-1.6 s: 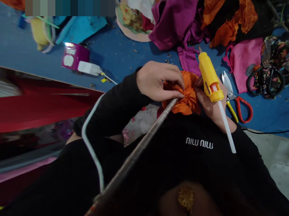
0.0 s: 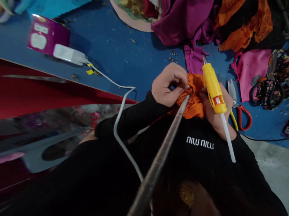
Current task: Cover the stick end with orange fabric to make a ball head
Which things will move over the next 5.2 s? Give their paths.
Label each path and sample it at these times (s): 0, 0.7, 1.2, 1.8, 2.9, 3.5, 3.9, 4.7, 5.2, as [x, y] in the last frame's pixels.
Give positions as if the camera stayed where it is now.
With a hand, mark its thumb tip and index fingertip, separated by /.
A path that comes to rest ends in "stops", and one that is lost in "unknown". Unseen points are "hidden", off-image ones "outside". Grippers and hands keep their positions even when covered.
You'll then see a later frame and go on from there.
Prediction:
left hand: [190, 84]/[186, 87] [189, 94]/[195, 95] [192, 92]/[197, 86] [194, 80]/[189, 85] [190, 96]/[189, 94] [181, 86]/[184, 85] [188, 79]/[188, 69] [187, 84]/[186, 79] [150, 11]/outside

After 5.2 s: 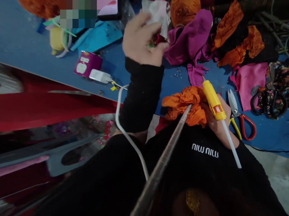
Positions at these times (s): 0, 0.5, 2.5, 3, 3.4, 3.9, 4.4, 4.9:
stick with orange fabric ball head: [189, 107] [192, 109] [196, 111] [197, 109] [195, 112] [196, 109] [197, 111] [194, 111]
yellow hot glue gun: [214, 100] [214, 99] [215, 97] [217, 97] [218, 96] [220, 99] [221, 111] [221, 124]
left hand: [160, 46]/[156, 25] [195, 99]/[189, 98] [202, 89]/[198, 93] [200, 89]/[197, 92] [197, 109]/[192, 93] [196, 100]/[199, 100] [197, 111]/[197, 98] [191, 116]/[200, 98]
right hand: [202, 104]/[206, 106] [201, 103]/[205, 104] [198, 103]/[210, 101] unknown

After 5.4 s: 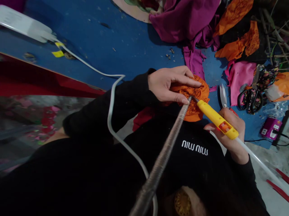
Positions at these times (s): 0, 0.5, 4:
stick with orange fabric ball head: [191, 101] [191, 101] [207, 61]
yellow hot glue gun: [217, 119] [215, 121] [231, 57]
left hand: [191, 108]/[197, 90] [191, 105]/[196, 89] [211, 60]/[205, 59]
right hand: [205, 120]/[219, 126] [201, 125]/[218, 127] [212, 60]/[216, 58]

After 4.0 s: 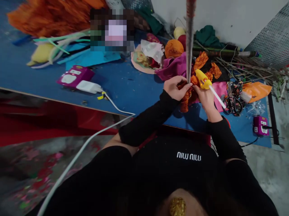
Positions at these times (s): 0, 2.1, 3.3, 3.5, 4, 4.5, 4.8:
yellow hot glue gun: [203, 80] [209, 83] [207, 85] [208, 85] [208, 87] [220, 92] [208, 95]
left hand: [191, 84]/[187, 84] [190, 95]/[185, 95] [193, 90]/[189, 88] [191, 90]/[189, 89] [189, 92]/[190, 93] [187, 92]/[188, 92] [186, 94]/[187, 94]
right hand: [192, 84]/[195, 83] [195, 87]/[199, 90] [194, 89]/[197, 93] [195, 89]/[199, 93] [194, 89]/[198, 92] [211, 95]/[211, 95] [199, 98]/[210, 100]

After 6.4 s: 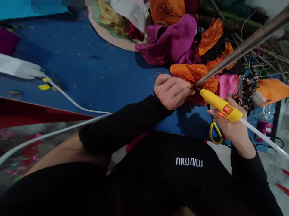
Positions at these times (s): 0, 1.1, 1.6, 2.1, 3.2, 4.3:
right hand: [204, 109]/[224, 114] [206, 114]/[225, 118] [203, 111]/[222, 115] [203, 111]/[222, 115] [206, 116]/[216, 112] [202, 116]/[220, 119]

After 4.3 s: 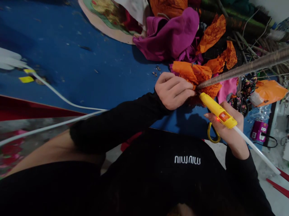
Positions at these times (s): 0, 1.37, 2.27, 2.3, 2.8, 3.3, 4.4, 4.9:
stick with orange fabric ball head: [199, 84] [196, 82] [201, 82] [201, 82] [201, 83] [205, 75] [212, 11] outside
yellow hot glue gun: [218, 110] hidden [260, 114] stops
left hand: [191, 93]/[190, 92] [191, 91]/[187, 87] [200, 90]/[192, 84] [200, 89]/[192, 83] [194, 96]/[185, 66] [200, 93]/[195, 70] [219, 39]/[207, 54] unknown

